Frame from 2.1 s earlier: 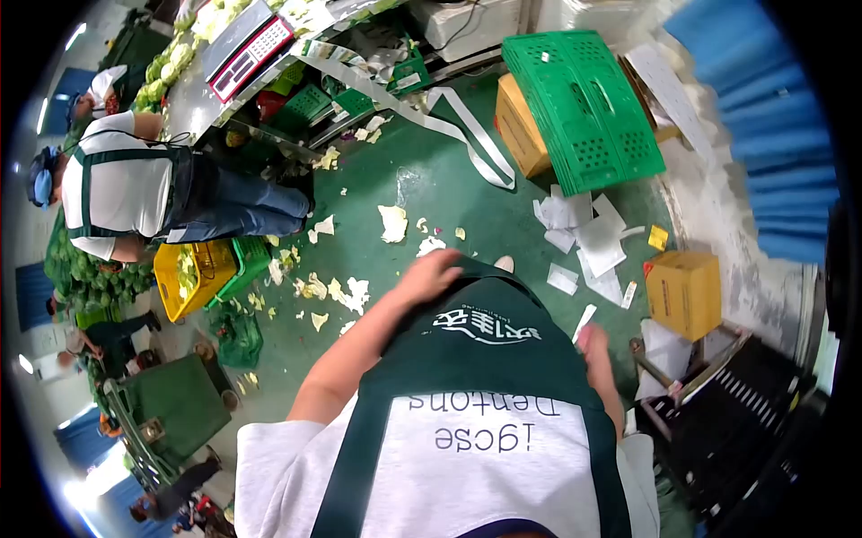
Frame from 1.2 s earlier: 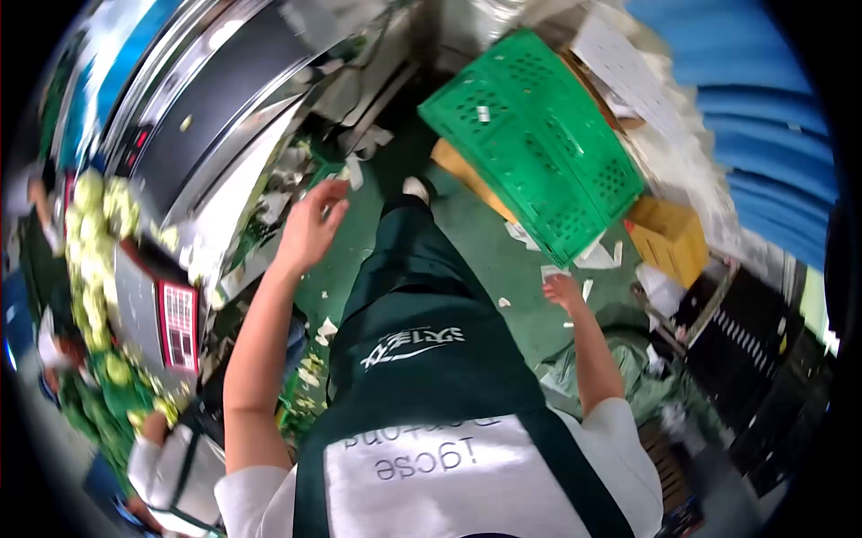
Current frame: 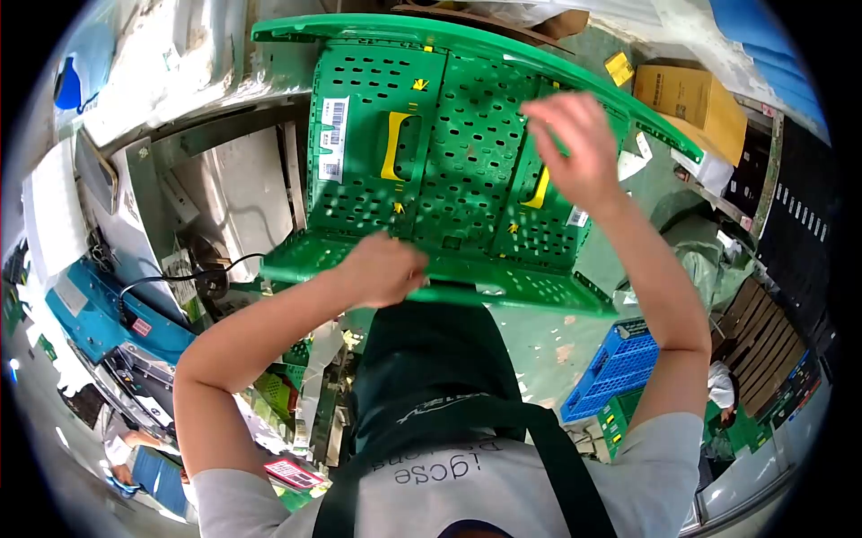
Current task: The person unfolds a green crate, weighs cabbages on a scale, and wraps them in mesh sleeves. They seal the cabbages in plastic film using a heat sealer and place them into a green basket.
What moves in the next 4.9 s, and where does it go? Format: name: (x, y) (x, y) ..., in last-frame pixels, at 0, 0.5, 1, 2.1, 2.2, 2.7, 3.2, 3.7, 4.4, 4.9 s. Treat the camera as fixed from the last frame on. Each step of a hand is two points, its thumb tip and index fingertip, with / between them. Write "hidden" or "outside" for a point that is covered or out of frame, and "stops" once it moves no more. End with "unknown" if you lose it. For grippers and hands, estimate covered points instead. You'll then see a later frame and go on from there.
green folding crate: (461, 168) (471, 168) (489, 156) hidden hidden hidden hidden hidden hidden hidden
pale green cabbage: hidden hidden hidden (204, 446) (209, 461) (251, 488) stops
white mesh sleeve: hidden hidden hidden (146, 390) (145, 389) (143, 384) (176, 425) (217, 515) (238, 519) (254, 516)
left hand: (419, 282)/(406, 279) (426, 217)/(412, 216) (310, 473)/(304, 462) (203, 457)/(201, 462) (206, 474)/(205, 474) (252, 501)/(255, 509) (329, 525)/(335, 521) (228, 516)/(224, 511) (250, 512)/(247, 507) (254, 514)/(249, 511)
right hand: (532, 131)/(530, 113) (507, 227)/(525, 221) (551, 352)/(554, 359) (156, 393)/(157, 389) (155, 392)/(155, 387) (148, 378)/(149, 373) (169, 425)/(174, 427) (218, 506)/(220, 501) (239, 506)/(237, 504) (245, 512)/(252, 505)

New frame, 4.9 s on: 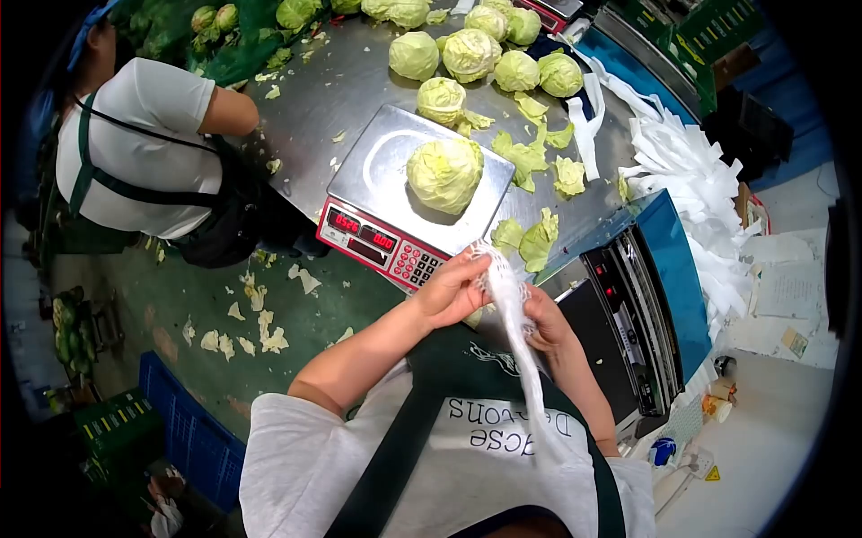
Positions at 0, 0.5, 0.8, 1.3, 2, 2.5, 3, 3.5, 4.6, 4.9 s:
pale green cabbage: (444, 174) (444, 174) (444, 174) (539, 299) (702, 302) (715, 315) (706, 322) (573, 380) (558, 480) (554, 498)
white mesh sleeve: (519, 336) (484, 266) (455, 162) (534, 301) (696, 306) (712, 320) (706, 321) (572, 379) (558, 480) (554, 498)
clear plastic film: hidden hidden hidden hidden hidden (622, 331) (666, 312) (541, 367) (553, 476) (554, 498)
left hand: (484, 256)/(497, 254) (440, 262)/(454, 243) (403, 161)/(399, 156) (501, 217)/(539, 235) (696, 292)/(702, 259) (659, 304)/(659, 306) (700, 319)/(726, 295) (585, 345)/(557, 362) (597, 494)/(613, 486) (642, 338)/(655, 328)
right hand: (525, 296)/(500, 287) (521, 263)/(522, 255) (489, 175)/(489, 167) (572, 302)/(549, 289) (712, 321)/(706, 314) (678, 398)/(674, 396) (701, 338)/(727, 322) (616, 417)/(589, 415) (562, 440)/(561, 435) (546, 460)/(545, 457)

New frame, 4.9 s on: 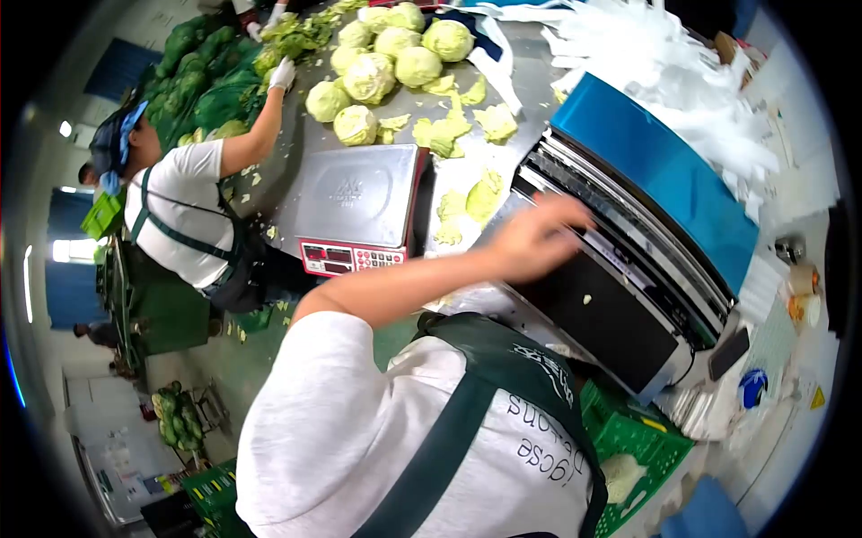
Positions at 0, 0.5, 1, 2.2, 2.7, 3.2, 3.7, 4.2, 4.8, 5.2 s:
pale green cabbage: (327, 101) (327, 101) (314, 101) (341, 203) (341, 203) (341, 203) (364, 194) (436, 291) (676, 168) (686, 177)
white mesh sleeve: hidden hidden (505, 88) (455, 299) (447, 299) (423, 301) (377, 183) (445, 281) (675, 171) (687, 179)
left hand: (574, 246)/(587, 225) (316, 100)/(305, 115) (292, 102)/(308, 101) (362, 289)/(352, 277) (338, 311)/(342, 292) (358, 328)/(393, 318) (322, 202)/(329, 202) (338, 255)/(353, 255) (666, 159)/(647, 106) (632, 154)/(646, 126)
right hand: (601, 433)/(604, 429) (730, 393)/(735, 391) (510, 104)/(496, 102) (360, 267)/(356, 247) (361, 265)/(359, 255) (397, 250)/(381, 246) (387, 163)/(389, 176) (456, 259)/(447, 256) (715, 200)/(705, 179) (717, 230)/(726, 207)

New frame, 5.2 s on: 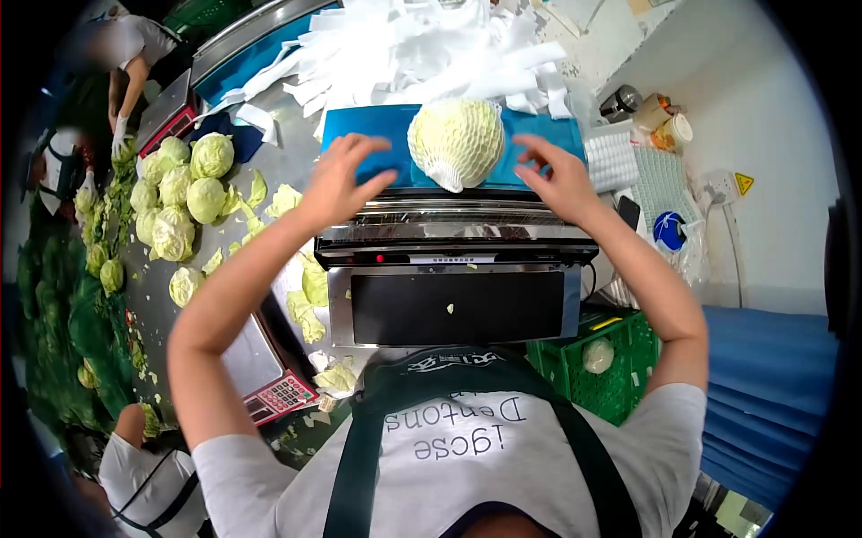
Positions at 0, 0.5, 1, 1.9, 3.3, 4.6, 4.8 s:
pale green cabbage: (455, 141) (455, 141) (460, 157) (458, 370) hidden hidden hidden
large pale cabbage: (172, 231) (172, 231) (172, 231) (172, 231) (172, 231) (205, 361) (217, 377)
white mesh sleeve: (455, 144) (455, 144) (462, 155) (458, 371) hidden hidden hidden
white mesh sleeve: hidden hidden hidden hidden hidden (184, 303) (221, 232)
clear plastic film: hidden (515, 177) (477, 151) (480, 397) hidden hidden hidden
left hand: (389, 179)/(387, 142) (380, 153)/(388, 166) (451, 204)/(435, 103) (354, 353)/(354, 370) (175, 271)/(176, 278) (222, 378)/(175, 387) (243, 400)/(193, 411)
right hand: (518, 175)/(516, 145) (631, 195)/(615, 191) (507, 178)/(504, 135) (541, 359)/(539, 368) (648, 281)/(647, 281) (160, 269)/(149, 247) (203, 230)/(188, 232)

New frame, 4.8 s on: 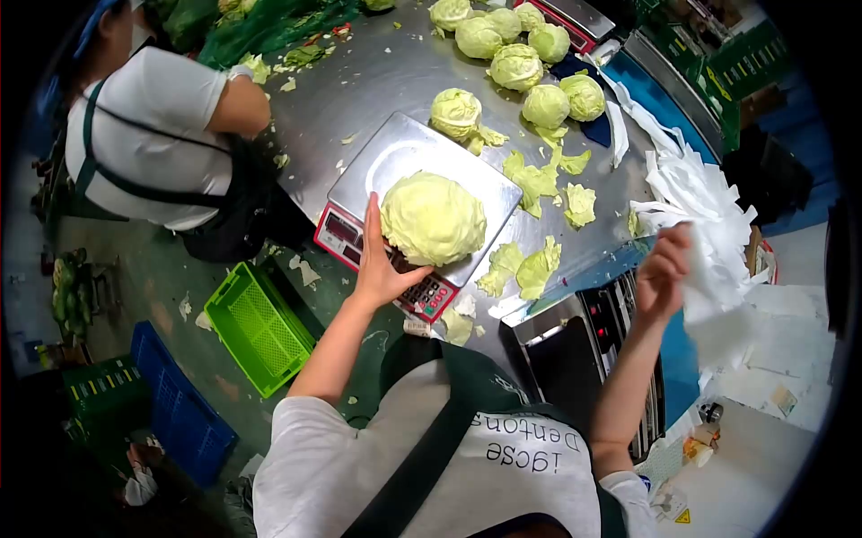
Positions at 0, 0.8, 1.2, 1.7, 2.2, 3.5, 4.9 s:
large pale cabbage: (432, 218) (430, 217) (430, 217) (441, 324) (629, 386) (704, 353) (551, 465)
white mesh sleeve: (710, 296) (450, 391) (425, 277) (431, 319) (642, 387) (711, 357) (558, 471)
clear plastic film: hidden hidden hidden hidden hidden (704, 362) (562, 468)
left hand: (430, 268)/(375, 202) (437, 311)/(454, 322) (371, 267)/(359, 255) (388, 262)/(430, 261) (661, 341)/(665, 301) (688, 336)/(721, 327) (561, 449)/(571, 444)
right hand: (685, 245)/(682, 228) (508, 381)/(480, 367) (519, 286)/(526, 271) (512, 307)/(501, 292) (649, 411)/(646, 377) (685, 383)/(711, 361) (548, 435)/(544, 425)

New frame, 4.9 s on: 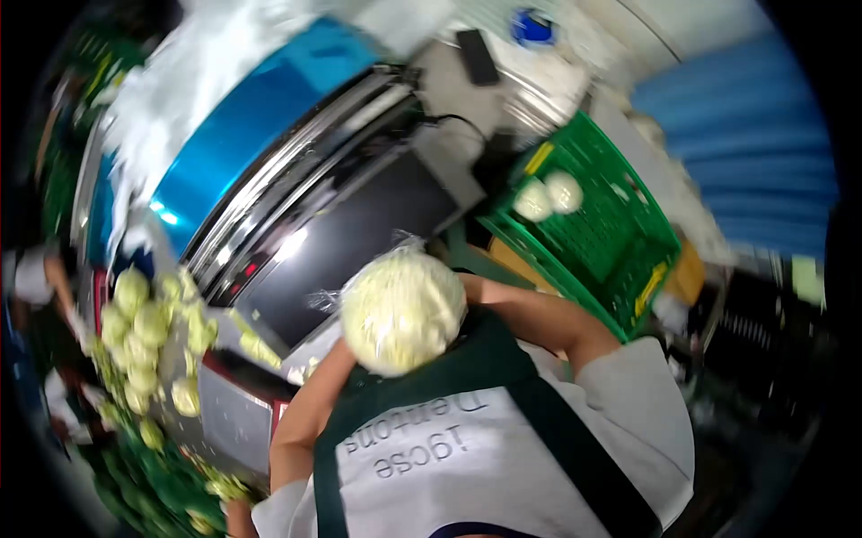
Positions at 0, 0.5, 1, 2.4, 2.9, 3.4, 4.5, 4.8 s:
large pale cabbage: (403, 311) (570, 205) (546, 189) hidden hidden hidden hidden hidden
leafy green cabbage: (131, 291) (131, 291) (131, 291) (145, 381) (210, 478) (222, 490) (228, 442) (255, 468)
white mesh sleeve: (403, 311) (570, 205) (546, 189) hidden hidden hidden hidden hidden
white mesh sleeve: hidden hidden hidden (124, 322) (154, 333) (261, 413) (220, 427) (270, 431)
clear plastic film: (399, 304) (570, 205) (546, 189) hidden hidden hidden hidden hidden
left hand: (393, 280)/(388, 260) (443, 238)/(448, 205) (154, 341)/(159, 358) (143, 386)/(138, 391) (212, 450)/(197, 469) (247, 447)/(249, 439) (229, 451)/(235, 438) (251, 441)/(247, 419)
right hand: (398, 270)/(392, 272) (548, 215)/(553, 197) (558, 109)/(572, 109) (112, 330)/(110, 327) (137, 339)/(139, 344) (235, 390)/(244, 401) (204, 408)/(216, 408) (221, 405)/(224, 402)

